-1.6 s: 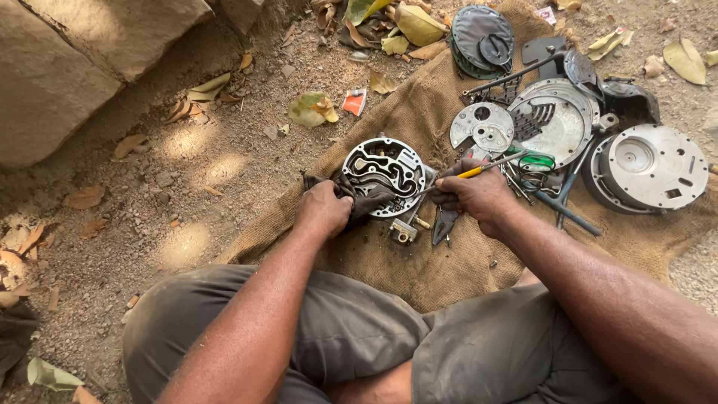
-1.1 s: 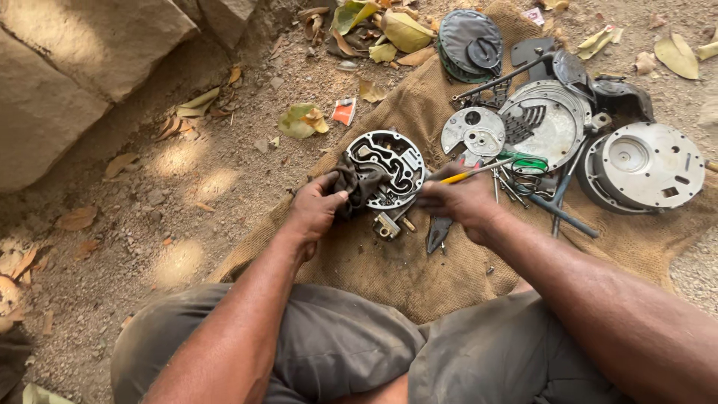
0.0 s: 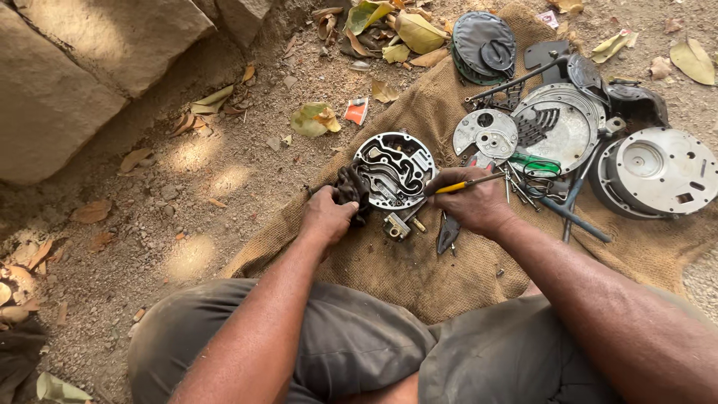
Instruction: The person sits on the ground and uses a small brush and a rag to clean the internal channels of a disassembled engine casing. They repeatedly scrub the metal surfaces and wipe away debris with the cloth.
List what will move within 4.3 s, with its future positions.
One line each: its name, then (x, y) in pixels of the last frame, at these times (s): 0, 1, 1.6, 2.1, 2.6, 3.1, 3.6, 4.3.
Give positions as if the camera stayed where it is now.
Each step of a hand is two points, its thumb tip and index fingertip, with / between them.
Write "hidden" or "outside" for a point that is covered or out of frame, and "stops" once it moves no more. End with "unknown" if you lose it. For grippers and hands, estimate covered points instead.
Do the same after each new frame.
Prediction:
thin yellow-handled brush tool: (455, 186) (446, 178) (451, 176) (444, 174) (434, 174) stops
right hand: (429, 202)/(427, 197) (417, 194)/(415, 189) (422, 191)/(420, 185) (409, 192)/(415, 192) (407, 188)/(413, 189) (403, 187)/(410, 186) (407, 189)/(416, 192) (408, 191)/(413, 193)

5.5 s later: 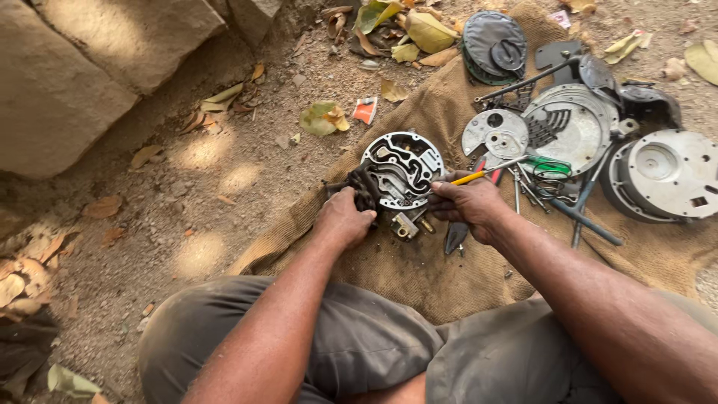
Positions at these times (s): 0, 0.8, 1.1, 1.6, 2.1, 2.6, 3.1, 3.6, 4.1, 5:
dark dirty rag: (360, 186) (361, 185) (360, 185) (365, 186) (375, 210) (377, 218) (379, 218) (380, 216) (378, 208) (352, 164)
thin yellow-handled brush tool: (473, 176) (476, 172) (475, 178) (465, 172) (471, 167) (481, 166) (488, 167) (488, 172) (485, 181) (464, 173)
round engine casing with channels: (402, 171) (402, 170) (401, 169) (403, 170) (409, 174) (416, 190) (419, 193) (412, 186) (412, 178) (406, 171)
left hand: (374, 215)/(356, 201) (374, 215)/(356, 202) (373, 214)/(356, 202) (377, 220)/(357, 198) (391, 278)/(376, 229) (392, 282)/(381, 245) (392, 285)/(381, 264) (402, 276)/(377, 241) (383, 259)/(376, 232) (376, 184)/(349, 175)
right hand: (436, 183)/(436, 186) (439, 178)/(437, 184) (438, 180)/(438, 185) (431, 182)/(431, 187) (439, 179)/(437, 183) (442, 182)/(439, 181) (453, 180)/(450, 184) (464, 183)/(454, 188) (458, 198)/(454, 190) (433, 190)/(438, 188)

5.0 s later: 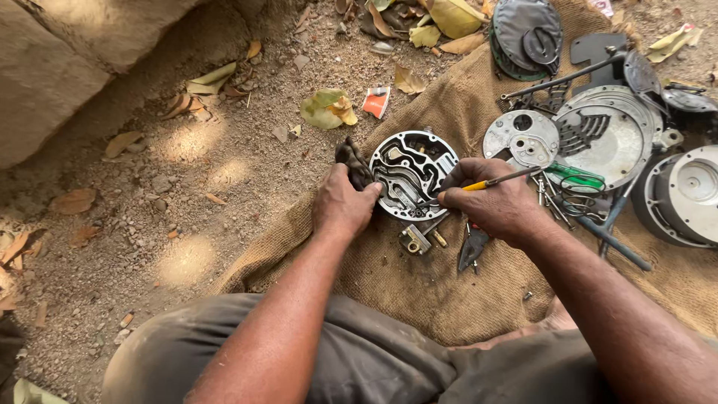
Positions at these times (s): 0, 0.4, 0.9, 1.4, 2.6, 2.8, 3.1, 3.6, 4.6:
thin yellow-handled brush tool: (482, 185) (478, 192) (476, 212) (485, 202) (480, 212) (467, 216) (451, 218) (511, 157) (463, 170)
right hand: (445, 202)/(450, 199) (440, 206)/(451, 204) (438, 211)/(444, 213) (443, 205)/(450, 205) (442, 211)/(452, 209) (438, 211)/(446, 210) (432, 215)/(444, 215) (467, 156)/(464, 161) (438, 198)/(438, 196)

